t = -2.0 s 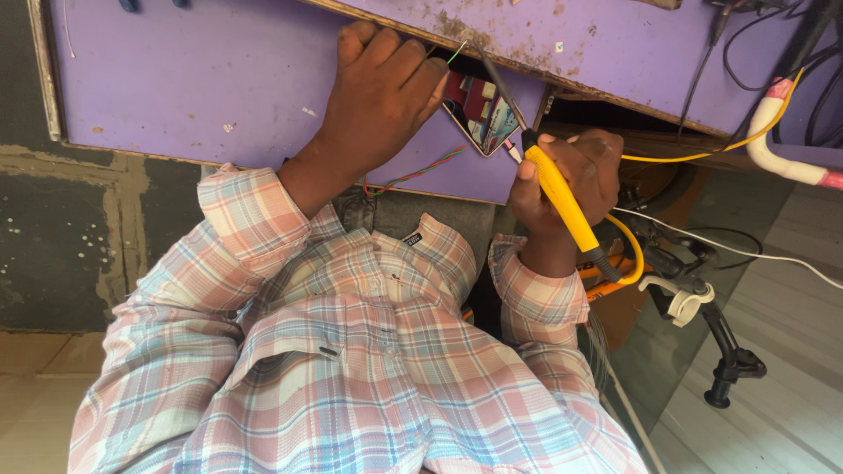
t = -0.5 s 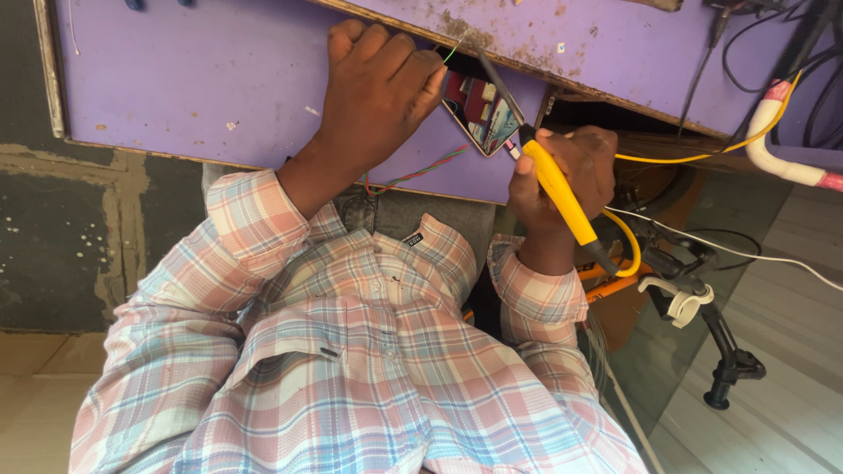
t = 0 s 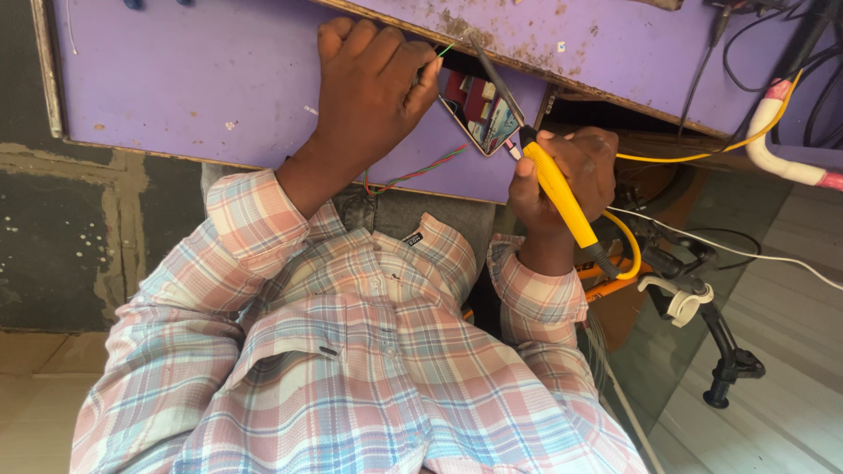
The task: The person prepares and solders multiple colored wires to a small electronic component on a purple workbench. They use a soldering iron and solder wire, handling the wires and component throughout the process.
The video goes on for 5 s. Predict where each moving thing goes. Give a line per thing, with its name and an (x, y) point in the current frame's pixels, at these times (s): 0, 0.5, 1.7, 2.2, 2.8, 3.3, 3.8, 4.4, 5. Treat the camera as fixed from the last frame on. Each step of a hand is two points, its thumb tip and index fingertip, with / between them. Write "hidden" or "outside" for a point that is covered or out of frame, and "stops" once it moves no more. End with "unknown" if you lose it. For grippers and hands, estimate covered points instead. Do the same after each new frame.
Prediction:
yellow soldering iron: (544, 169) (544, 169) (558, 170) (578, 177) (625, 189) (621, 190) (567, 172) (545, 170) (546, 168)
thin green wire: (445, 50) (444, 51) (439, 51) (371, 18) (388, 64) (369, 33) (369, 31) (372, 29) (378, 25)
thin blue wire: hidden hidden hidden hidden hidden (454, 68) (450, 54) stops
left hand: (431, 69)/(426, 58) (430, 68)/(425, 57) (426, 65)/(420, 61) (368, 30)/(358, 33) (380, 144)/(395, 128) (424, 89)/(427, 69) (432, 75)/(429, 63) (428, 79)/(425, 69) (433, 73)/(430, 63)
right hand: (517, 153)/(545, 140) (518, 150)/(543, 137) (535, 168)/(563, 147) (559, 180)/(587, 153) (616, 195)/(636, 169) (607, 191)/(629, 168) (544, 169)/(568, 147) (524, 163)/(547, 146) (524, 157)/(549, 139)

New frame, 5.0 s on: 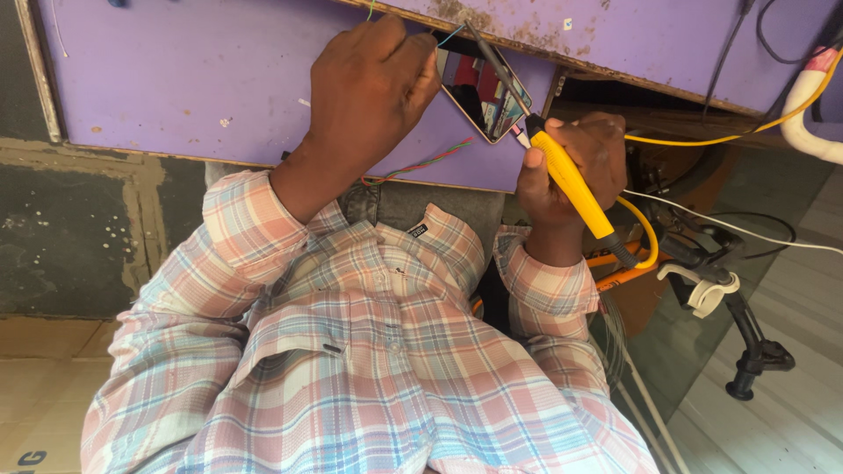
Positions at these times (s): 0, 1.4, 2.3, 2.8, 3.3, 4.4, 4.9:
thin green wire: (370, 11) (377, 10) (381, 12) outside outside outside outside
left hand: (431, 59)/(427, 48) (447, 54)/(437, 44) (448, 53)/(437, 47) (440, 56)/(441, 40) (437, 57)/(441, 40) (437, 54)/(441, 38) (439, 45)/(442, 31)

